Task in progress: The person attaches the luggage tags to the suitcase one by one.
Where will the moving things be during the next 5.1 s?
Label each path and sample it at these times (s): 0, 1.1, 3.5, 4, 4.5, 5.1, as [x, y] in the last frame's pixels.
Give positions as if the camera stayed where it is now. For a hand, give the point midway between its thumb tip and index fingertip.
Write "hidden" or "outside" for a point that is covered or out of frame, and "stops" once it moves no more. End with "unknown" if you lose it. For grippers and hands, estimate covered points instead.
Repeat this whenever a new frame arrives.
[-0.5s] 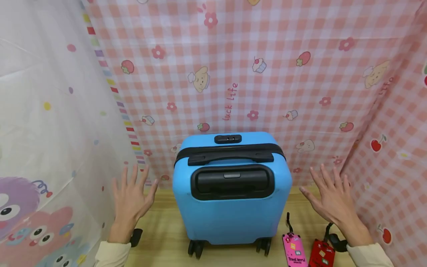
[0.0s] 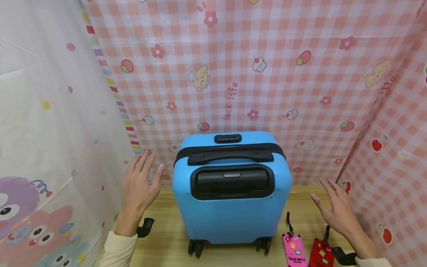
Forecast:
red luggage tag: [322, 255] [322, 255] hidden [323, 248] [321, 243] [319, 235]
left hand: [161, 158] [187, 148] [197, 151] stops
right hand: [310, 183] [334, 218] unknown

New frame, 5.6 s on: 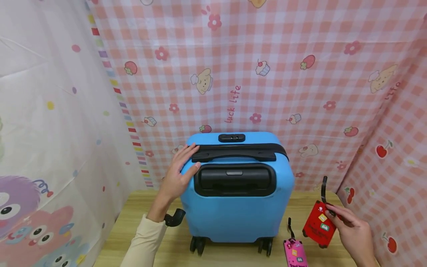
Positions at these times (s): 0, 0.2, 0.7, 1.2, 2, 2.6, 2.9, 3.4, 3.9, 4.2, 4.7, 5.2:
red luggage tag: [321, 224] [320, 216] [316, 201] [303, 195] [267, 201] [254, 207] [249, 198] [241, 191] [239, 182] [241, 182] [241, 183] [237, 182]
right hand: [321, 204] [322, 197] [318, 184] [305, 176] [263, 178] [247, 177] [241, 169] [232, 164] [228, 157] [226, 158] [225, 158] [221, 158]

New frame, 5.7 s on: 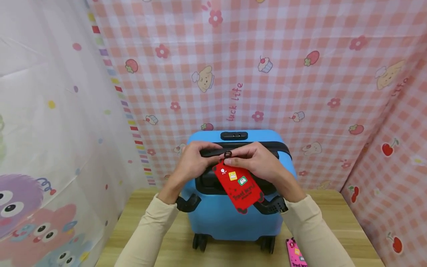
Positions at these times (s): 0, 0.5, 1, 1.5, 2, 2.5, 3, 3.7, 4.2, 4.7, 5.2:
red luggage tag: [238, 185] [237, 186] [233, 188] [228, 187] [226, 184] [228, 182] [219, 182] [220, 179] stops
left hand: [221, 152] [221, 151] [217, 147] [218, 143] [216, 139] [216, 141] [215, 138] [213, 139] [213, 139] [215, 142] [216, 144]
right hand: [223, 159] [223, 159] [222, 161] [222, 161] [222, 157] [219, 159] [216, 156] [217, 145] [217, 140] stops

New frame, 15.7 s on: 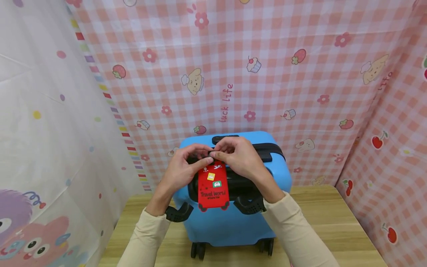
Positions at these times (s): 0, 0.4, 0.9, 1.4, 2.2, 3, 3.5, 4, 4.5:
left hand: [211, 154] [211, 153] [210, 153] [210, 153] [210, 154] [210, 153] [211, 153] [207, 155] [202, 158]

